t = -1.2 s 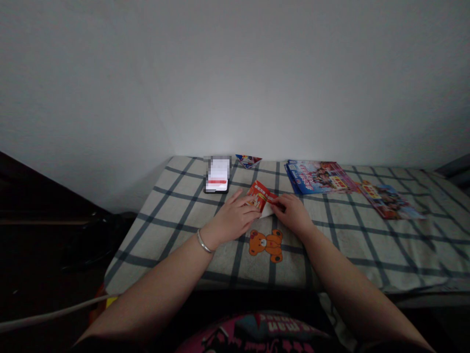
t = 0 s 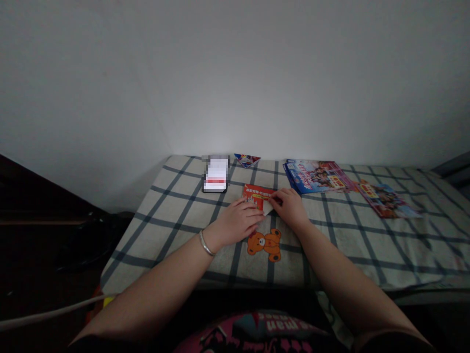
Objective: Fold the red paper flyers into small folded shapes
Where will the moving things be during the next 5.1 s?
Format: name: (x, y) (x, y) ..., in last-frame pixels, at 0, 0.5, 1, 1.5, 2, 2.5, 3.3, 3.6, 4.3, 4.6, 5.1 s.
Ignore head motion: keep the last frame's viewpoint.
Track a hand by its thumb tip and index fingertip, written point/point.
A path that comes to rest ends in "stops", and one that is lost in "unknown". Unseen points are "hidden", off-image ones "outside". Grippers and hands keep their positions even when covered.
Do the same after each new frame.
right hand: (270, 199)/(271, 201) (269, 199)/(272, 201) (268, 199)/(271, 201) (269, 198)/(272, 200) (270, 199)/(272, 199) (272, 214)/(269, 212) (277, 219)/(267, 217) (283, 215)/(275, 210) (287, 209)/(284, 205) (283, 213)/(277, 208) (276, 223)/(266, 218)

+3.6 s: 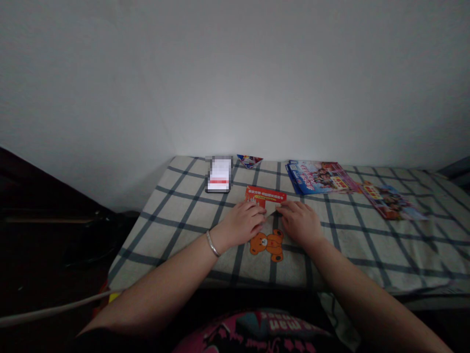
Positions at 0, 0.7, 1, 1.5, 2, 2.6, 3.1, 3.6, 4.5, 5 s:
red and white folded paper flyer: (265, 201) (265, 201) (265, 201) (265, 200) (265, 201) (265, 201) (265, 200) (264, 199) (264, 201) (258, 193)
left hand: (261, 227)/(264, 223) (256, 226)/(264, 223) (256, 227)/(264, 223) (257, 227)/(263, 224) (263, 229)/(269, 218) (257, 221)/(261, 223) (256, 220)/(264, 217) (257, 224)/(265, 215) (250, 207)/(253, 205) (249, 201)/(250, 199)
right hand: (285, 215)/(277, 210) (290, 210)/(286, 205) (286, 214)/(280, 209) (279, 224)/(268, 218) (289, 212)/(283, 208) (289, 208)/(284, 203) (283, 208)/(277, 205) (280, 207)/(279, 208) (281, 200)/(280, 191) (277, 205)/(276, 187)

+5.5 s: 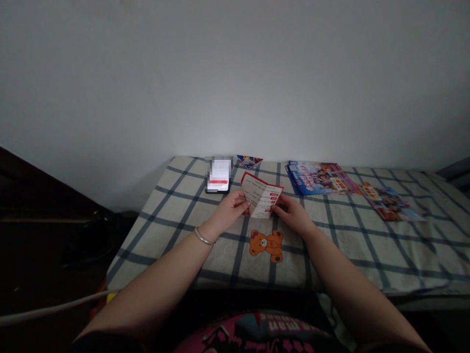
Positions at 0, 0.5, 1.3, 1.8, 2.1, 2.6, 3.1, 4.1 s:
left hand: (252, 203)/(251, 201) (248, 205)/(247, 210) (254, 220)/(261, 213) (255, 221)/(261, 215) (251, 215)/(257, 206) (249, 217)/(256, 203) (253, 219)/(258, 215) (254, 230)/(264, 218)
right hand: (272, 207)/(267, 201) (278, 204)/(279, 187) (278, 207)/(274, 205) (277, 206)/(271, 205) (276, 209)/(269, 206) (270, 220)/(265, 221) (271, 209)/(267, 212) (271, 206)/(268, 206)

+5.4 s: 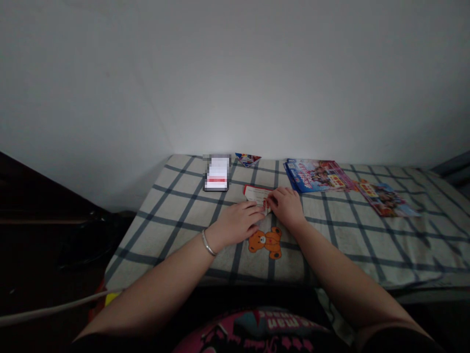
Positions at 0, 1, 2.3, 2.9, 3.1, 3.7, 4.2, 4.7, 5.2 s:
right hand: (269, 199)/(270, 200) (269, 199)/(271, 200) (275, 218)/(266, 216) (284, 210)/(278, 207) (289, 207)/(283, 202) (285, 206)/(282, 204) (277, 210)/(271, 208) (277, 211)/(273, 210) (273, 214)/(269, 214)

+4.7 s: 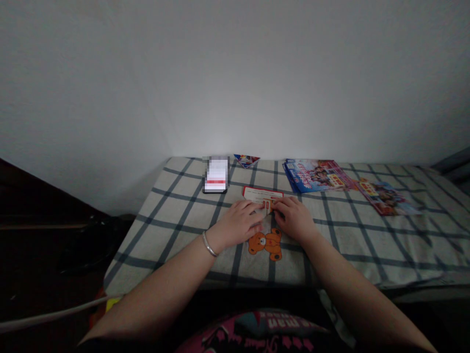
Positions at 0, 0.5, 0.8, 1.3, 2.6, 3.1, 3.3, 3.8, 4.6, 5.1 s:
left hand: (262, 229)/(260, 223) (260, 226)/(260, 222) (259, 229)/(263, 218) (258, 230)/(262, 221) (255, 220)/(258, 205) (253, 221)/(260, 208) (254, 222)/(260, 208) (254, 220)/(257, 204) (256, 224)/(254, 202) (254, 219)/(253, 201)
right hand: (277, 211)/(272, 211) (273, 215)/(269, 215) (273, 220)/(265, 219) (286, 208)/(284, 208) (277, 208)/(275, 207) (278, 209)/(271, 201) (277, 205)/(271, 196) (271, 209)/(263, 204) (268, 207)/(264, 203) (266, 211)/(263, 202)

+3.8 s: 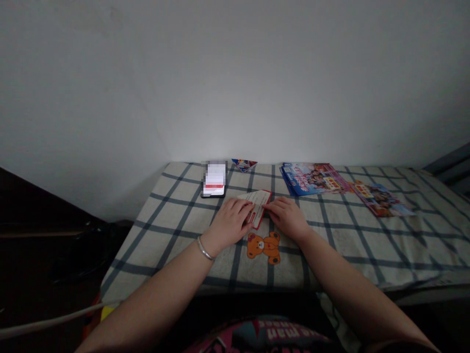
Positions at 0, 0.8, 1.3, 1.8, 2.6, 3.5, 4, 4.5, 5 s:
left hand: (253, 224)/(255, 207) (254, 227)/(253, 205) (252, 222)/(252, 204) (255, 227)/(253, 203) (252, 224)/(253, 206) (252, 220)/(252, 217) (251, 221)/(251, 221) (245, 221)/(251, 218) (250, 214)/(248, 215)
right hand: (270, 212)/(262, 208) (267, 210)/(263, 207) (264, 214)/(262, 206) (261, 219)/(260, 214) (262, 221)/(262, 221) (264, 222)/(265, 218) (261, 223)/(259, 217) (260, 225)/(259, 218) (262, 215)/(259, 214)

